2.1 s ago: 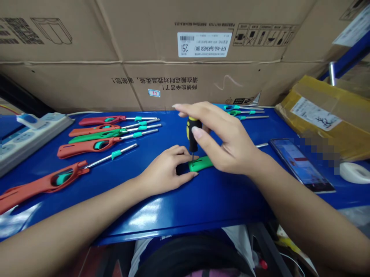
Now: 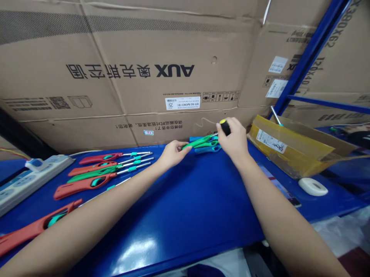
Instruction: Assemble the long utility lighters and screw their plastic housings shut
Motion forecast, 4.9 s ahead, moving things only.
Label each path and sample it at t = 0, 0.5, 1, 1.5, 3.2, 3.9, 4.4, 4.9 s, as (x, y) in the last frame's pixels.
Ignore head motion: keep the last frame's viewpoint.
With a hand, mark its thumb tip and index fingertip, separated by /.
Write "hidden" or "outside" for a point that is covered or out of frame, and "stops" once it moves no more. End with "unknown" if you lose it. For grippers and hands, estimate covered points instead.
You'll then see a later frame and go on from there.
black and yellow screwdriver: (225, 129) (214, 151) (211, 153) hidden (217, 146) (221, 143) hidden hidden
left hand: (190, 147)/(190, 147) (204, 146)/(201, 142) (202, 145)/(199, 140) (202, 145)/(200, 140) (198, 156)/(196, 152) (200, 154)/(199, 151) (203, 155)/(203, 144) (204, 154)/(202, 142)
right hand: (218, 126)/(218, 128) (208, 156)/(211, 150) (206, 159)/(208, 155) (204, 160)/(207, 154) (211, 150)/(213, 146) (213, 148)/(216, 145) unknown

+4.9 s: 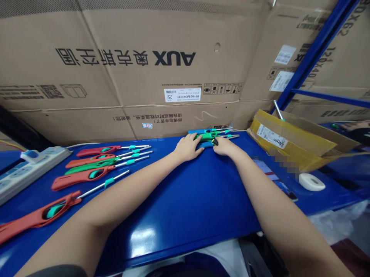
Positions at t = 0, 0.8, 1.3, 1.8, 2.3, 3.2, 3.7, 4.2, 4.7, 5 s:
black and yellow screwdriver: hidden (202, 147) (203, 153) (211, 153) stops
red lighter housing half: (40, 217) (40, 217) (48, 210) (151, 172) (159, 181) (160, 174) (161, 172) (157, 165) (169, 208) (169, 208)
red lighter housing half: hidden hidden hidden hidden hidden (168, 182) (164, 180) (164, 180) (164, 179) (160, 178)
teal plastic trigger: (55, 211) (55, 211) (123, 187) (168, 171) (178, 178) (177, 180) (175, 181) (175, 181) (175, 179) (173, 174)
metal nozzle tube with wires: (104, 184) (104, 184) (146, 177) hidden hidden hidden (170, 187) (170, 187) (172, 184) (172, 179)
left hand: (203, 148)/(202, 136) (170, 164)/(174, 159) (143, 177)/(153, 173) (155, 181)/(161, 160) (162, 186)/(169, 176) (167, 178)/(168, 171) (164, 174)/(167, 171) (149, 162)/(141, 177) (161, 192)/(158, 197) (161, 182)/(165, 174)

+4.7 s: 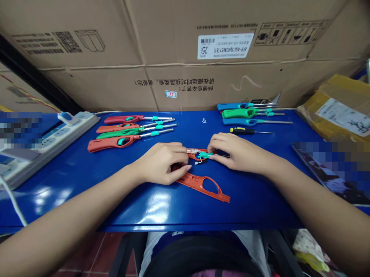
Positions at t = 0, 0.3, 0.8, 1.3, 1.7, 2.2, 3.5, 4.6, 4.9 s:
red lighter housing half: (191, 154) (188, 153) (195, 151) (195, 150) (193, 151) (191, 147) stops
clear fuel tank: (191, 151) (186, 150) (184, 151) (190, 171) (191, 173) (191, 173) (193, 162) stops
metal nozzle tube with wires: (201, 161) (202, 156) (220, 157) (221, 161) (209, 162) stops
left hand: (189, 167)/(185, 172) (190, 157)/(193, 149) (190, 153)/(191, 150) (192, 167)/(192, 159) (185, 155)/(188, 154) (189, 156)/(188, 150) (191, 165)/(191, 165) stops
right hand: (210, 157)/(211, 156) (209, 154)/(211, 154) (210, 164)/(213, 158) (216, 161)/(217, 161) (207, 153)/(208, 154) (218, 157)/(218, 156) (206, 163)/(207, 166) (205, 163)/(220, 166) (206, 162)/(222, 165)

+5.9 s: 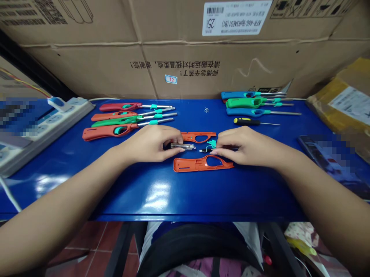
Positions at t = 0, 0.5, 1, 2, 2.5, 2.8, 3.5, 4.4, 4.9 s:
red lighter housing half: (202, 164) (202, 164) (202, 164) (200, 161) (200, 161) (200, 160) (199, 160) (197, 160) (195, 160)
teal plastic trigger: (212, 143) (212, 143) (212, 143) (213, 142) (210, 141) (213, 139) (200, 147) (205, 155) (205, 159)
clear fuel tank: (183, 146) (189, 148) (188, 143) (190, 151) (191, 150) stops
metal nozzle tube with wires: (211, 150) (218, 144) (215, 142) (217, 141) (208, 142) stops
left hand: (183, 150)/(181, 148) (183, 147)/(183, 146) (185, 146)/(183, 145) (191, 166)/(188, 160) (191, 167)/(190, 158) (191, 166)/(190, 156) (195, 152)/(193, 153) (193, 164)/(188, 155) (192, 165)/(189, 156)
right hand: (212, 154)/(224, 158) (214, 146)/(208, 145) (210, 146)/(209, 143) (215, 147)/(220, 144) (216, 146)/(218, 146) (216, 136)/(220, 142) (204, 147)/(206, 151) (215, 158)/(217, 164) (218, 162)/(222, 170)

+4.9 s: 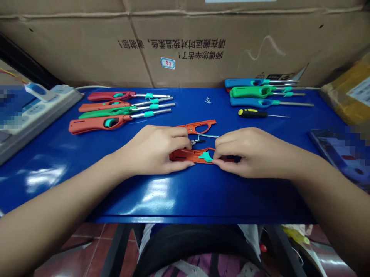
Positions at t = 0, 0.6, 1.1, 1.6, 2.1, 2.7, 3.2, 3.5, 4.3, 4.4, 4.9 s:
metal nozzle tube with wires: (210, 137) (210, 137) (210, 137) (221, 137) (225, 139) (222, 139) (223, 151) (222, 154) (219, 155) (220, 155) (213, 158)
left hand: (192, 162)/(188, 152) (192, 165)/(187, 153) (196, 167)/(193, 154) (192, 162)/(192, 152) (192, 162)/(192, 154) (191, 143)/(198, 135) (193, 152)/(198, 148) (192, 154)/(198, 152) (191, 155)/(199, 156) (191, 155)/(200, 156) (189, 158)/(200, 158)
right hand: (220, 159)/(225, 168) (217, 157)/(222, 163) (209, 161)/(213, 161) (229, 140)/(228, 135) (229, 143)/(232, 143) (228, 145)/(229, 141) (233, 155)/(230, 156) (229, 157)/(229, 157) (225, 155)/(224, 159) (223, 155)/(222, 156) (212, 155)/(210, 159)

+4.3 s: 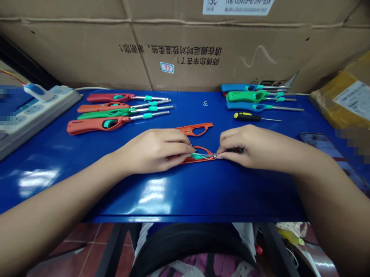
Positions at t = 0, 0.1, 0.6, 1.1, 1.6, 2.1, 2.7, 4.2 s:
left hand: (188, 156)/(196, 157) (188, 155)/(197, 156) (186, 159)/(197, 159) (184, 158)/(196, 158) (185, 158)/(195, 158) (185, 157)/(192, 156) (185, 152)/(192, 150) (188, 148)/(190, 150)
right hand: (221, 156)/(220, 160) (219, 156)/(218, 157) (208, 156)/(207, 160) (216, 163)/(212, 165) (209, 162)/(210, 163) (206, 157)/(207, 161) (213, 154)/(217, 158) (209, 152)/(212, 154)

